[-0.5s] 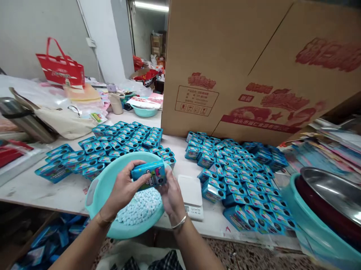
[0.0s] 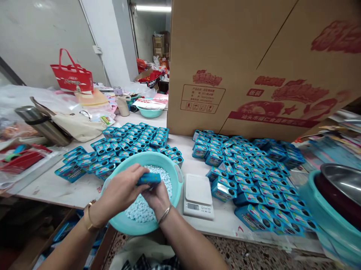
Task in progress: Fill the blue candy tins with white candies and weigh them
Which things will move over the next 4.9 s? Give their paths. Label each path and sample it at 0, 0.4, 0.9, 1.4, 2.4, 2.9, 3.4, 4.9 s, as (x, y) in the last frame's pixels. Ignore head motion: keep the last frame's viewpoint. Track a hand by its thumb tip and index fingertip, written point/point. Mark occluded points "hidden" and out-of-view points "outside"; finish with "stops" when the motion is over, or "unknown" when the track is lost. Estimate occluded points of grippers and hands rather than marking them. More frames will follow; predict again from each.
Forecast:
blue candy tin: (148, 179) (149, 180) (171, 171) (206, 179) (204, 175) stops
handful of white candies: hidden hidden (189, 175) (255, 208) (242, 194) (220, 172) (232, 172) (215, 172)
left hand: (148, 185)/(151, 176) (147, 184)/(150, 174) (173, 177)/(170, 168) (201, 182)/(203, 174) (183, 172)/(180, 155) (208, 187)/(208, 172) (206, 186)/(205, 169) (186, 163)/(183, 152)
right hand: (151, 176)/(150, 175) (153, 174)/(152, 175) (193, 165)/(194, 166) (257, 196)/(260, 201) (245, 182)/(244, 185) (229, 161)/(223, 164) (239, 161)/(234, 164) (218, 161)/(214, 164)

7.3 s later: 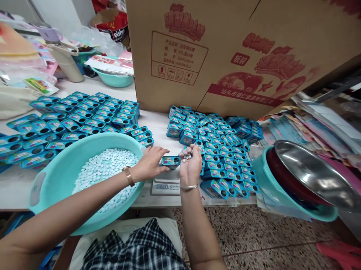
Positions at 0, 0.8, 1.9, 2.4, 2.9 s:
handful of white candies: (188, 155) (199, 154) (212, 183) hidden hidden
left hand: (170, 169)/(170, 153) (168, 168)/(168, 152) (171, 170)/(175, 154) (170, 165)/(176, 148) (171, 189)/(179, 172)
right hand: (197, 144)/(193, 146) (206, 145)/(203, 147) (221, 172)/(215, 180) (205, 194)/(199, 200) outside

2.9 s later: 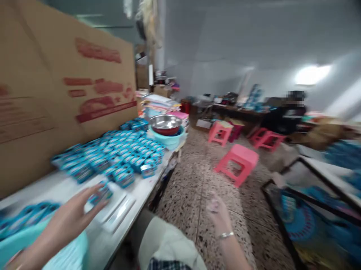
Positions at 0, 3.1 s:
left hand: (104, 204)/(103, 190) (108, 256)/(111, 236)
right hand: (211, 194)/(212, 196) (206, 207)/(199, 201)

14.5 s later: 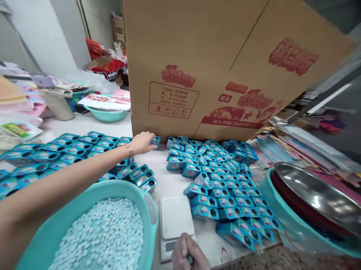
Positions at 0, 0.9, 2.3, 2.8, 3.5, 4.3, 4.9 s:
blue candy tin: (148, 186) (160, 196) (186, 206) (185, 198) (155, 144) stops
blue candy tin: (143, 178) (143, 178) (143, 178) (143, 178) (143, 178) (182, 198) (185, 205)
handful of white candies: hidden hidden (234, 229) (233, 228) (236, 234) (237, 266) (234, 239)
left hand: (157, 146)/(155, 137) (162, 187)/(159, 185) (171, 213)/(172, 185) (181, 201)/(182, 191) (161, 159)/(156, 151) (183, 201)/(179, 197) (167, 204)/(160, 165)
right hand: (187, 238)/(183, 253) outside (231, 217)/(233, 221) (230, 213)/(231, 219) (231, 218)/(232, 224) (233, 247)/(232, 252) (234, 226)/(234, 228)

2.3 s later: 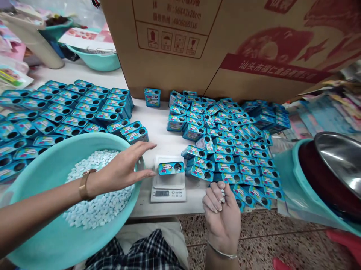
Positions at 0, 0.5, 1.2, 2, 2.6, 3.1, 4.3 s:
blue candy tin: (171, 168) (173, 160) (147, 98) (150, 100) stops
blue candy tin: (137, 136) (137, 136) (137, 136) (171, 159) (172, 166) stops
handful of white candies: (222, 196) (221, 196) (224, 200) (215, 224) (220, 204) (215, 186) hidden
left hand: (153, 173)/(157, 146) (168, 162)/(171, 153) (153, 117)/(147, 107) (169, 163)/(166, 158) (149, 163)/(143, 121) (167, 177)/(175, 148) (172, 179)/(174, 154)
right hand: (224, 185)/(224, 189) (223, 182)/(222, 188) (224, 185)/(222, 190) (216, 210)/(214, 213) (224, 193)/(223, 194) (219, 174)/(217, 175) (217, 153)/(213, 156)

